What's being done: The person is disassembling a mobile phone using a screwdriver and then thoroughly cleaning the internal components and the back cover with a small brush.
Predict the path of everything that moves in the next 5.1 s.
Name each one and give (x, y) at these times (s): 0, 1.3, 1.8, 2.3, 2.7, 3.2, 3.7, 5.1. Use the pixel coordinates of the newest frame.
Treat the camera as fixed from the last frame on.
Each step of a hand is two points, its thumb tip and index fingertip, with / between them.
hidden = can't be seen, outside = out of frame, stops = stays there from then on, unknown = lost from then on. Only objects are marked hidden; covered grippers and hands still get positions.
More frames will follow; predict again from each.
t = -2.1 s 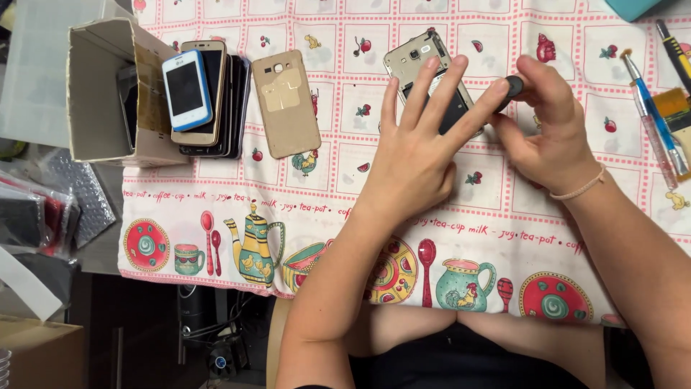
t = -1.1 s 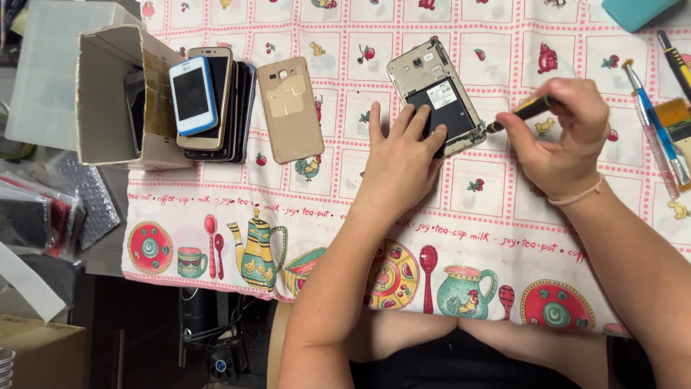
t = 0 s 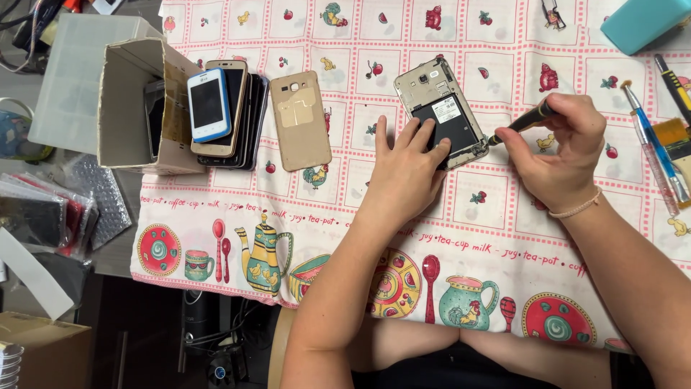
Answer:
black and yellow screwdriver: (524, 122) (519, 125) (506, 124) (515, 122) (516, 124) (506, 123) (555, 110) (583, 148)
gold phone back cover: (300, 121) (300, 121) (300, 121) (300, 121) (300, 121) (300, 121) (300, 121) (352, 97)
left hand: (441, 170)/(446, 142) (443, 173)/(447, 144) (442, 173)/(447, 144) (443, 171)/(448, 144) (437, 167)/(446, 144) (437, 166)/(446, 145) (436, 151)/(423, 105) (312, 100)/(368, 74)
right hand: (504, 129)/(557, 101) (498, 135)/(544, 103) (503, 147)/(526, 101) (495, 139)/(540, 101) (495, 138)/(544, 108) (491, 137)/(527, 102) (526, 118)/(602, 84) unknown

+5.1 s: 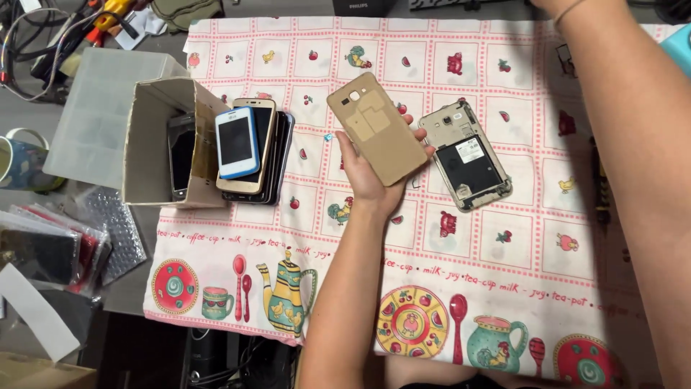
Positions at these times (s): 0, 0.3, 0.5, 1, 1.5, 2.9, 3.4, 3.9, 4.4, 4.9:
gold phone back cover: (377, 129) (375, 129) (375, 128) (371, 126) (385, 127) (419, 152) (420, 158) stops
small brush with clear pink handle: hidden hidden hidden hidden hidden (536, 234) (516, 236) (499, 256) (496, 261) (521, 235)
left hand: (339, 130)/(394, 108) (339, 130)/(383, 105) (339, 129)/(396, 103) (337, 131)/(397, 103) (347, 135)/(418, 110) (379, 164)/(460, 137) (381, 168)/(463, 142) (382, 175)/(461, 144) stops

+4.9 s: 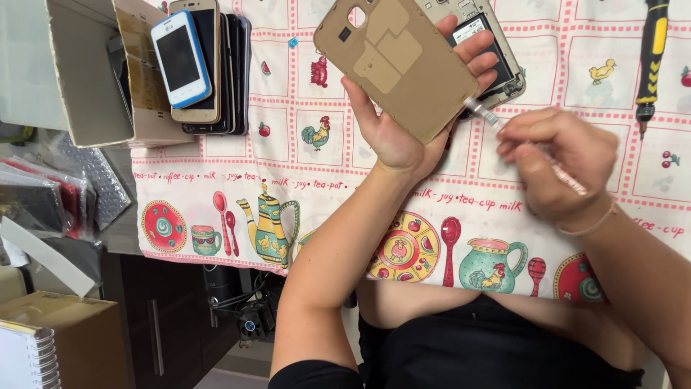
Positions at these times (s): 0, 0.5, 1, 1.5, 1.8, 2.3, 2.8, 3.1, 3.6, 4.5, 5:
gold phone back cover: (396, 61) (400, 64) (398, 64) (396, 60) (396, 60) (403, 55) (404, 56) (404, 55) (407, 55) stops
small brush with clear pink handle: (525, 146) (535, 139) (486, 183) (481, 179) (509, 144) (524, 130) (489, 162) (482, 172) (489, 159) (521, 129) (480, 176)
left hand: (346, 83)/(452, 21) (348, 85)/(455, 23) (348, 86)/(452, 25) (347, 85)/(451, 26) (349, 85)/(458, 30) (354, 81)/(465, 31) (352, 81)/(464, 31) (351, 78)/(465, 32) (357, 78)/(469, 34) (362, 79)/(477, 37) (365, 80)/(474, 39)
right hand: (524, 141)/(512, 133) (532, 134)/(522, 127) (484, 181)/(474, 172) (482, 176)/(473, 165) (512, 143)/(503, 133) (521, 132)/(514, 121) (486, 168)/(476, 154) (483, 173)/(472, 160) (489, 162)/(480, 147) (519, 133)/(513, 120) (481, 179)/(469, 165)

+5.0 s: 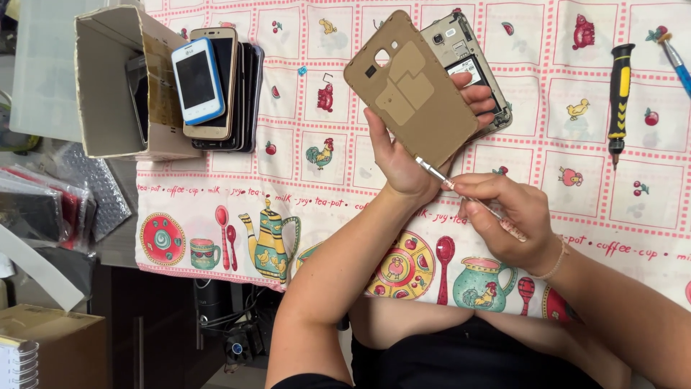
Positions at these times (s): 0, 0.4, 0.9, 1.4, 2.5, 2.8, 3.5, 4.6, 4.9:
gold phone back cover: (411, 91) (414, 93) (414, 92) (416, 93) (420, 95) (421, 96) (422, 96) (431, 102) (430, 102)
small brush with clear pink handle: (471, 199) (477, 190) (504, 162) (468, 192) (500, 162) (506, 157) (505, 155) (474, 194) (480, 183)
left hand: (369, 108)/(466, 78) (371, 109)/(470, 81) (372, 111)/(474, 81) (370, 110)/(472, 82) (375, 115)/(477, 85) (376, 114)/(480, 87) (377, 119)/(480, 90) (384, 120)/(480, 92) (384, 119)/(480, 93)
right hand: (472, 202)/(461, 189) (477, 194)/(467, 181) (506, 164)/(501, 149) (464, 201)/(457, 183) (498, 168)/(493, 151) (503, 163)/(500, 146) (506, 162)/(503, 146) (477, 198)/(466, 184) (481, 192)/(473, 177)

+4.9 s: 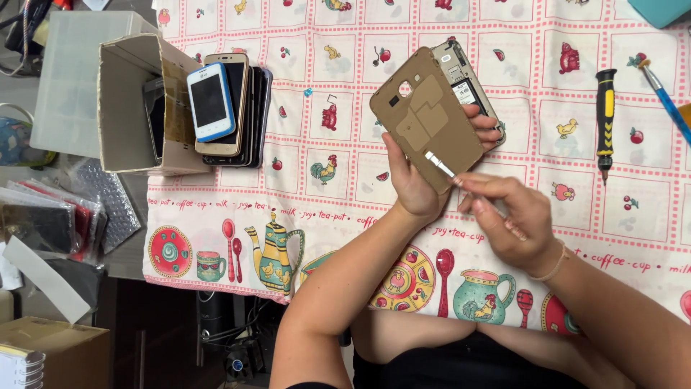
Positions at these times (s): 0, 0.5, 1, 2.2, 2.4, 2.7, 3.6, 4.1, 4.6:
gold phone back cover: (426, 120) (426, 121) (429, 121) (432, 121) (432, 121) (438, 122) (437, 124) stops
small brush with clear pink handle: (475, 196) (509, 169) (476, 199) (510, 166) (494, 179) (476, 210) (512, 173) (507, 172) (473, 204)
left hand: (384, 135)/(473, 112) (383, 137)/(474, 110) (385, 138)/(478, 113) (387, 137)/(478, 108) (388, 139)/(474, 104) (396, 143)/(481, 110) (394, 145)/(481, 114) (400, 142)/(481, 109) (413, 140)/(477, 100)
right hand: (477, 204)/(468, 190) (510, 174)/(506, 161) (473, 209)/(473, 182) (512, 176)/(506, 154) (498, 189)/(489, 168) (482, 218)/(471, 198) (512, 184)/(507, 165) (512, 181)/(508, 161) (479, 213)/(467, 192)

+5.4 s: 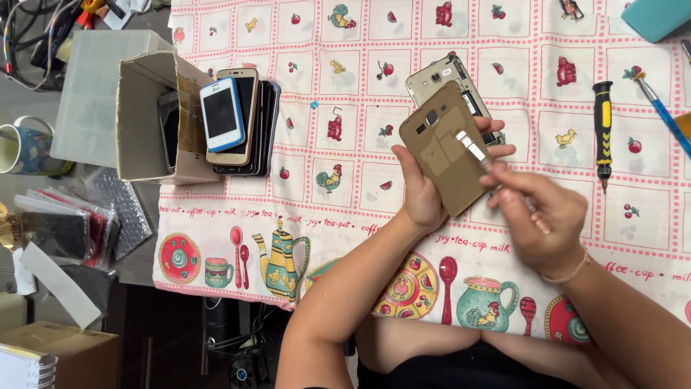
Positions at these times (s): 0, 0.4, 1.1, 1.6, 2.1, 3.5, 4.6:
small brush with clear pink handle: (503, 182) (501, 183) (469, 214) (477, 203) (507, 178) (482, 193) (469, 211)
right hand: (505, 191)/(497, 172) (507, 185)/(501, 168) (476, 220)/(462, 205) (482, 213)/(470, 197) (508, 187)/(500, 170) (486, 207)/(476, 190) (471, 221)/(462, 204)

